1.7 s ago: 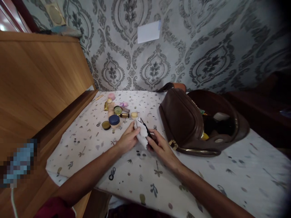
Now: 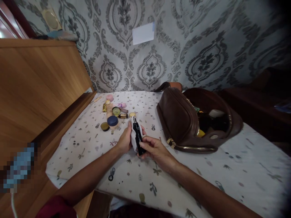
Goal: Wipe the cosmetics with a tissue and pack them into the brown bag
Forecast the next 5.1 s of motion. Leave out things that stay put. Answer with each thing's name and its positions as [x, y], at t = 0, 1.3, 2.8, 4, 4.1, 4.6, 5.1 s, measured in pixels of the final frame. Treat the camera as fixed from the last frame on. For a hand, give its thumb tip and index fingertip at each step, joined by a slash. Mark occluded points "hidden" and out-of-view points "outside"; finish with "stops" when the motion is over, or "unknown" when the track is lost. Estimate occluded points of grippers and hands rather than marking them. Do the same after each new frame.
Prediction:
white tissue: [134, 139] [143, 141] [131, 141] [120, 145] [121, 145] [143, 153] [119, 146]
black cosmetic tube with silver cap: [138, 134] [131, 139] [136, 144] [134, 149] stops
left hand: [131, 121]/[143, 130] [143, 143]/[144, 139] [127, 141]/[131, 137] [114, 148]/[119, 141] [114, 148]/[120, 141] [134, 155]/[142, 147] [113, 149]/[119, 141]
right hand: [138, 143]/[138, 145] [145, 145]/[146, 148] [145, 147]/[145, 150] [143, 154]/[142, 154] [143, 154]/[142, 154] [144, 154]/[144, 155] [143, 154]/[141, 154]

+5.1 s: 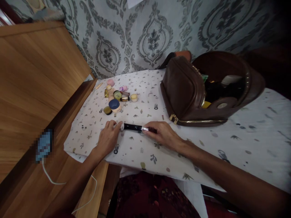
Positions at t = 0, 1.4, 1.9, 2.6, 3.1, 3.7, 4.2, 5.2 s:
white tissue: [122, 127] [125, 132] [137, 131] [125, 133] [121, 132] [128, 132] [133, 131] [127, 137]
black cosmetic tube with silver cap: [136, 128] [134, 130] [141, 132] [135, 133] [134, 133] [136, 133] [137, 134] [136, 138]
left hand: [116, 129]/[122, 122] [121, 135]/[124, 127] [137, 135]/[136, 131] [124, 135]/[128, 129] [115, 134]/[121, 125] [126, 134]/[127, 130] [136, 135]/[135, 132] [134, 141]/[129, 133]
right hand: [145, 131]/[143, 131] [142, 132]/[143, 129] [143, 134]/[142, 132] [141, 134]/[141, 130] [141, 133]/[141, 131] [142, 133]/[141, 133] [142, 134]/[141, 133] [142, 139]/[140, 141]

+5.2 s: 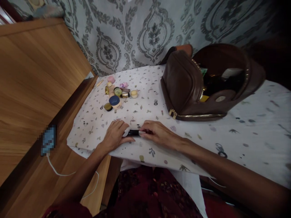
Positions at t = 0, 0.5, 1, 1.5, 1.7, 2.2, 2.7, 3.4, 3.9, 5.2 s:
white tissue: [126, 131] [127, 130] [133, 130] [122, 134] [136, 130] [119, 136] [116, 135] [114, 136] [115, 135] [118, 121]
black cosmetic tube with silver cap: [135, 133] [135, 130] [137, 130] [133, 132] [135, 132] [132, 132] [131, 135] [135, 136] [136, 133] [138, 124]
left hand: [133, 136]/[129, 128] [128, 132]/[131, 126] [135, 133]/[135, 126] [126, 137]/[125, 130] [139, 134]/[138, 128] [122, 139]/[121, 132] [119, 137]/[118, 135] [115, 137]/[116, 132] [113, 137]/[115, 135] [117, 112]/[120, 112]
right hand: [141, 133]/[139, 135] [139, 131]/[141, 130] [140, 131]/[140, 128] [140, 132]/[140, 129] [140, 134]/[140, 131] [139, 130]/[140, 128] [141, 132]/[138, 135] [147, 136]/[142, 135] [147, 135]/[144, 134] [151, 136]/[147, 132]

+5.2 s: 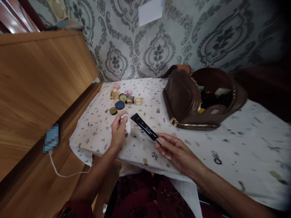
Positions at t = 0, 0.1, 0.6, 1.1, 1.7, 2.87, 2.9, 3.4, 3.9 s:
white tissue: [127, 124] [131, 126] [151, 140] [154, 134] [174, 117] [210, 95] [209, 96] [209, 97] hidden
black cosmetic tube with silver cap: [145, 128] [145, 127] [145, 117] [170, 126] outside [231, 63] [229, 63] hidden hidden
left hand: [127, 115]/[129, 115] [130, 114]/[132, 117] [157, 130]/[154, 126] [162, 137]/[164, 131] [179, 117]/[188, 113] [203, 98]/[221, 85] [201, 99]/[220, 85] [200, 98]/[219, 85] [205, 97]/[220, 83]
right hand: [159, 138]/[153, 135] [156, 139]/[152, 135] [151, 133]/[154, 134] [189, 114]/[180, 116] unknown

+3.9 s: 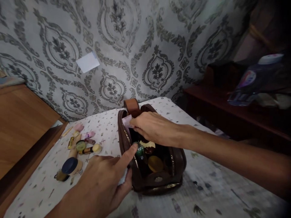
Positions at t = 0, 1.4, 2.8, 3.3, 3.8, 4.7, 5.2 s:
white tissue: hidden hidden [74, 182] hidden hidden [83, 211] [79, 202]
slim beige cosmetic tube: [67, 131] [67, 131] [67, 131] [67, 131] [64, 134] [104, 163] [103, 167]
left hand: [126, 169]/[138, 145] [127, 171]/[135, 147] [79, 177]/[78, 182] [55, 142]/[56, 141] [58, 138]/[55, 142] [92, 194]/[99, 186] [81, 183]/[85, 187]

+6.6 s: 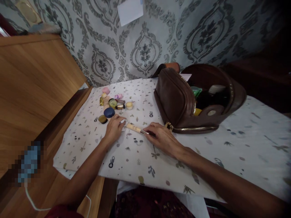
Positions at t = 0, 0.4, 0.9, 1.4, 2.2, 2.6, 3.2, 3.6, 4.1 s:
white tissue: [123, 123] [126, 124] [138, 130] [122, 125] [129, 128] [129, 128] [119, 122] [134, 128] [127, 124]
slim beige cosmetic tube: [135, 128] [136, 129] [142, 131] [135, 128] [136, 128] [137, 129] [134, 128] [138, 130] [135, 129]
left hand: [124, 121]/[127, 120] [127, 123]/[128, 123] [135, 131]/[141, 127] [122, 126]/[126, 123] [126, 129]/[132, 125] [128, 128]/[133, 124] [118, 121]/[122, 118] [132, 128]/[137, 127] [126, 124]/[130, 122]

